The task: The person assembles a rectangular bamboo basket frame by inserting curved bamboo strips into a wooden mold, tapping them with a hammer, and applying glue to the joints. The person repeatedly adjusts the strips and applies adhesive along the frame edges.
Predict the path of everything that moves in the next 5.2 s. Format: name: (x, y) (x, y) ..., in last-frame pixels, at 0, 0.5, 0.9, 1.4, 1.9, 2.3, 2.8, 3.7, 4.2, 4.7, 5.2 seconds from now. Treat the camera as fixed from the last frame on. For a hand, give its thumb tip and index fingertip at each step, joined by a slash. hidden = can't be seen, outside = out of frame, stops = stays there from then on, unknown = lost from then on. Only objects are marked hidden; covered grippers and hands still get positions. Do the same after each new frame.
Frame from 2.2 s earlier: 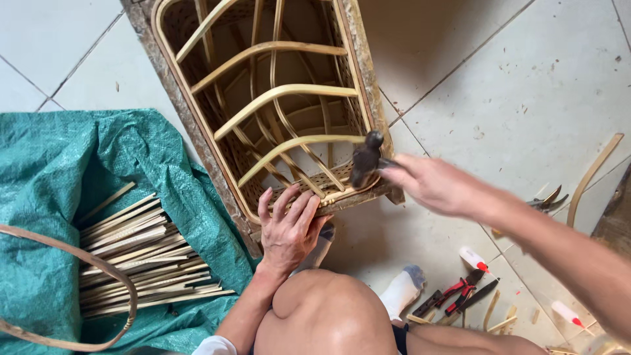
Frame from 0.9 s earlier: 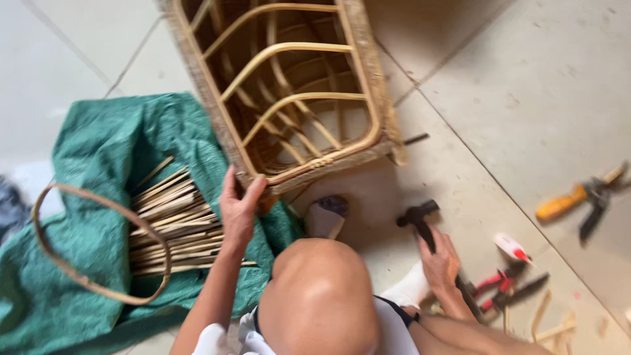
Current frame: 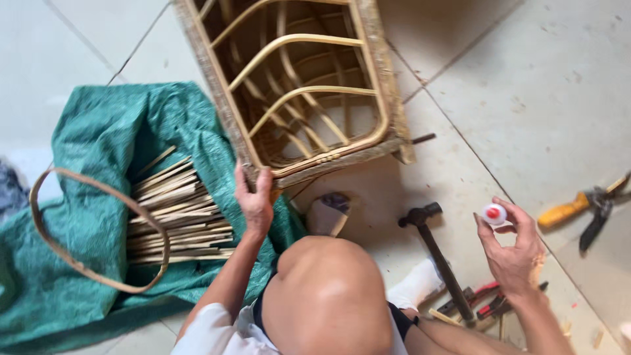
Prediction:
wooden mold with woven bamboo basket frame: (294, 79) (309, 78) (310, 77) (312, 79) (310, 80) (308, 79) (304, 77) (297, 76) (286, 67) (274, 51) (276, 68)
white glue bottle with red cap: (494, 214) (345, 160) (339, 162) (341, 164) (359, 161) (381, 154) (383, 153) (423, 142) (508, 189) (490, 225) (490, 225)
left hand: (264, 172)/(247, 155) (271, 170)/(245, 151) (274, 169)/(248, 149) (276, 170)/(249, 149) (277, 170)/(249, 150) (276, 169)/(249, 148) (273, 168)/(247, 147) (269, 164)/(246, 144) (263, 162)/(240, 143) (248, 121)/(208, 97) (264, 153)/(225, 131)
right hand: (478, 222)/(497, 203) (361, 172)/(345, 142) (350, 170)/(337, 145) (351, 166)/(336, 147) (366, 162)/(353, 142) (382, 158)/(371, 135) (386, 154)/(374, 135) (428, 141)/(425, 124) (488, 191)/(505, 184) (475, 221)/(498, 220) (398, 174)/(413, 144)

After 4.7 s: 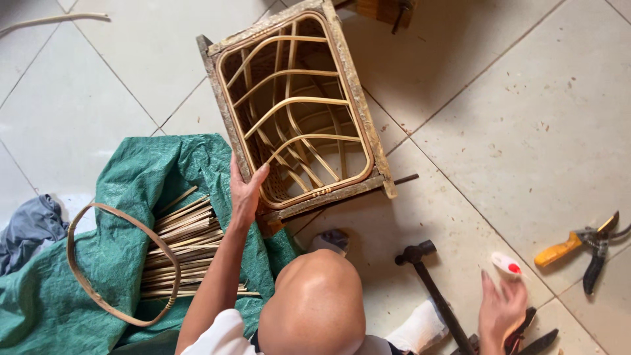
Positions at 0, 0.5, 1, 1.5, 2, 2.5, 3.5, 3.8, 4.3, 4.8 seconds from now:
wooden mold with woven bamboo basket frame: (294, 113) (294, 127) (270, 119) (346, 106) (503, 240) stops
ball-peen hammer: (434, 293) (434, 293) (434, 293) (434, 293) (434, 293) (434, 293) outside outside outside outside
white glue bottle with red cap: (507, 264) (507, 264) (507, 264) (507, 264) (507, 264) (507, 264) (507, 264) (507, 264) (507, 264) (502, 280)
pruning shears with orange and black handles: (587, 248) (587, 248) (587, 248) (587, 248) outside outside (594, 353) outside outside outside
red and black pliers: (521, 330) (521, 330) (521, 330) (521, 330) (521, 330) (521, 330) (521, 330) (521, 330) outside outside
dark flat knife: (538, 344) (538, 344) (538, 344) (538, 344) (538, 344) (538, 344) (538, 344) (538, 344) outside outside
left hand: (268, 171)/(233, 149) (280, 200)/(246, 179) (269, 193)/(229, 184) (309, 145)/(281, 118) (510, 231)/(530, 183) (485, 298)/(475, 266) (500, 341)/(500, 324) outside outside (494, 279)/(493, 273)
right hand: (485, 276)/(509, 277) (404, 225)/(418, 197) (375, 176)/(390, 148) outside (623, 350)/outside outside outside outside outside (542, 328)/(575, 325)

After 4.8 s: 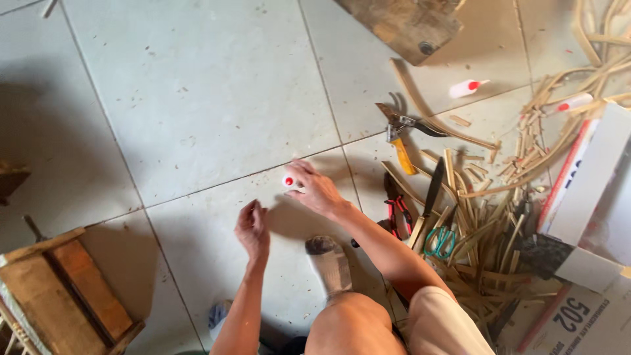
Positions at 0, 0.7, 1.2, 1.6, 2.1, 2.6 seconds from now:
white glue bottle with red cap: (291, 180) (503, 137) (492, 132) (480, 127) (461, 118) (461, 118)
weathered wooden mold with bamboo ribs: (404, 23) (404, 23) (404, 23) outside (244, 58) (211, 100)
left hand: (259, 206)/(259, 202) (254, 199)/(256, 198) (258, 192)/(260, 192) (258, 189)/(260, 191) (230, 142)/(217, 134) (271, 210)/(251, 187)
right hand: (288, 192)/(288, 165) (488, 137)/(504, 135) (501, 96)/(546, 74) (468, 41)/(480, 28) (222, 183)/(235, 176) (421, 148)/(418, 142)

